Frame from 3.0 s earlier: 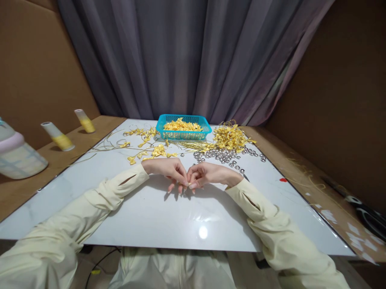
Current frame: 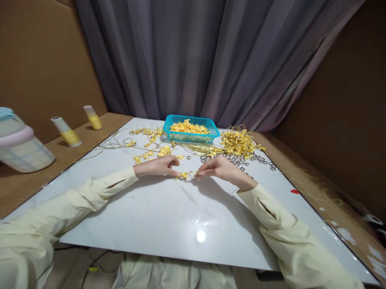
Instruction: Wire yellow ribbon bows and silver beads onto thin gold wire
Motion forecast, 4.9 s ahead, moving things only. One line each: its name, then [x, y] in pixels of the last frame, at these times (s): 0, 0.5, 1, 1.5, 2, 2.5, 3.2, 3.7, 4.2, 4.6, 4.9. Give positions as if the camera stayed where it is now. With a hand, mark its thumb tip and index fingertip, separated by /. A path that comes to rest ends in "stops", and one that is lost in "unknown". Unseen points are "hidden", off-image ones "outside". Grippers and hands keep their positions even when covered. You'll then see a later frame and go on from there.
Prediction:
yellow ribbon bow: [183, 175] [182, 173] [185, 172] [186, 166] [188, 172] [188, 173] [188, 172] [190, 178] [189, 181] [187, 179] [188, 178]
thin gold wire: [192, 174] [189, 180] [187, 198] [183, 192] [188, 175] hidden hidden hidden [191, 184] [191, 182] hidden
left hand: [180, 175]/[179, 167] [184, 180]/[181, 175] [184, 171]/[184, 172] [182, 168]/[184, 166] [183, 174]/[187, 173] [182, 175]/[188, 174] [184, 178]/[187, 174] [186, 182]/[187, 174] [186, 181]/[185, 174] [184, 174]/[185, 176] [187, 181]/[184, 183]
right hand: [199, 174]/[198, 177] [194, 178]/[191, 180] [190, 193]/[189, 196] [191, 188]/[186, 194] [196, 174]/[189, 179] [196, 175]/[190, 180] [196, 177]/[192, 183] [193, 180]/[189, 174] [192, 181]/[191, 180] [190, 180]/[190, 177] [190, 179]/[191, 177]

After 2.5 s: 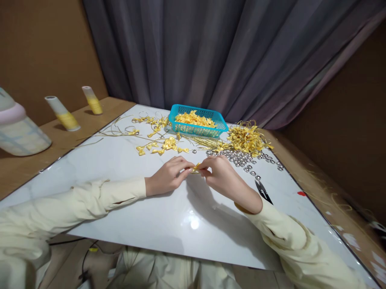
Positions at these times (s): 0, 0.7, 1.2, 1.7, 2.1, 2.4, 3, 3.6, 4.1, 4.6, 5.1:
yellow ribbon bow: [196, 168] [196, 167] [198, 173] [198, 177] [195, 175] [196, 173] [197, 174] [193, 174] [195, 175] stops
left hand: [190, 171]/[196, 169] [192, 173]/[195, 170] [194, 178]/[195, 170] [194, 177]/[193, 169] [193, 169]/[193, 171] [195, 177]/[192, 179] [195, 176]/[193, 179] [194, 171]/[192, 175] [194, 175]/[193, 179] stops
right hand: [204, 171]/[197, 175] [204, 173]/[199, 179] [201, 177]/[197, 169] [201, 177]/[200, 176] [199, 176]/[198, 173] [199, 175]/[199, 172] [200, 179]/[197, 171] [199, 171]/[198, 171] [197, 173]/[199, 170] stops

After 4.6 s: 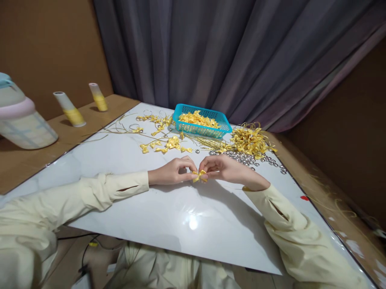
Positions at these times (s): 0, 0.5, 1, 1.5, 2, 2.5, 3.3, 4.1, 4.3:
yellow ribbon bow: [200, 175] [200, 174] [200, 174] [200, 172] [196, 163] [195, 161] [188, 153] [200, 171] [201, 173]
thin gold wire: [201, 178] [201, 177] [202, 177] [202, 176] [196, 169] [195, 168] hidden hidden hidden
left hand: [197, 177]/[195, 179] [197, 175]/[196, 178] [197, 172]/[196, 177] [198, 172]/[196, 177] [194, 164]/[193, 169] [194, 162]/[193, 166] [188, 154]/[185, 161] [197, 172]/[195, 177] [198, 174]/[197, 178]
right hand: [201, 178]/[201, 175] [201, 175]/[202, 173] [201, 175]/[201, 172] [201, 174]/[202, 171] [200, 169]/[200, 167] [194, 169]/[198, 170] [239, 167]/[243, 176] [229, 154]/[223, 148] [223, 158]/[218, 165]

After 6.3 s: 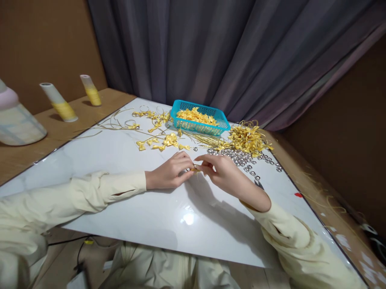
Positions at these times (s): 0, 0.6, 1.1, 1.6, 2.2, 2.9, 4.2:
yellow ribbon bow: [196, 169] [196, 162] [196, 160] [195, 159] [193, 157] [192, 154] [192, 153]
left hand: [194, 172]/[195, 175] [193, 166]/[192, 168] [193, 165]/[192, 167] [192, 164]/[192, 166] [191, 161]/[191, 163] [189, 158]/[189, 161] [190, 157]/[188, 161]
right hand: [201, 166]/[195, 165] [201, 164]/[203, 167] [195, 167]/[193, 172] [201, 168]/[197, 174] [216, 179]/[210, 187] [247, 210]/[243, 224] [268, 257]/[272, 269]

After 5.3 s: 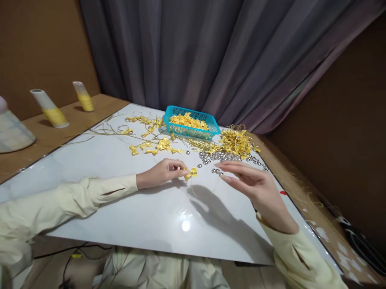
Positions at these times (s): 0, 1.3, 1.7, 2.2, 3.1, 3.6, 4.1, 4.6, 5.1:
yellow ribbon bow: [191, 173] [194, 190] [194, 191] [193, 191] [193, 192] [192, 194] [192, 192] [191, 179] [192, 174]
thin gold wire: [190, 178] [192, 195] [191, 197] [191, 197] [191, 198] [189, 199] [189, 199] [190, 188] [191, 183]
left hand: [189, 172]/[188, 177] [191, 187]/[188, 193] [191, 189]/[190, 194] [190, 188]/[188, 192] [188, 192]/[188, 195] [187, 192]/[187, 195] [188, 190]/[188, 194] [189, 176]/[186, 182] [190, 172]/[188, 178]
right hand: [223, 181]/[217, 175] [202, 191]/[199, 189] [198, 190]/[198, 189] [200, 192]/[196, 192] [194, 193]/[194, 189] [193, 193]/[195, 192] [193, 191]/[194, 190] [221, 169]/[219, 166] [201, 186]/[198, 187]

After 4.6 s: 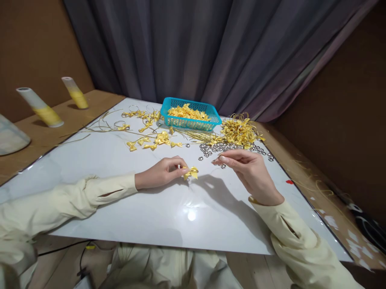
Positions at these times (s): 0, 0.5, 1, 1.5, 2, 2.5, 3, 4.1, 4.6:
yellow ribbon bow: [191, 173] [191, 167] [193, 170] [193, 171] [193, 170] [191, 163] [187, 155] [193, 171] [193, 172]
thin gold wire: [190, 181] [191, 177] [194, 180] [195, 181] [196, 183] [192, 177] [186, 173] [193, 184] [193, 186]
left hand: [189, 170]/[186, 176] [190, 165]/[187, 172] [190, 167]/[189, 174] [190, 168]/[189, 174] [190, 168]/[189, 175] [188, 163]/[187, 167] [186, 156]/[185, 160] [191, 168]/[191, 174] [191, 169]/[192, 175]
right hand: [221, 161]/[219, 158] [201, 179]/[199, 181] [203, 174]/[200, 179] [203, 175]/[200, 181] [202, 174]/[201, 180] [199, 186]/[198, 189] [184, 201]/[182, 202] [203, 176]/[204, 182] [203, 179]/[204, 183]

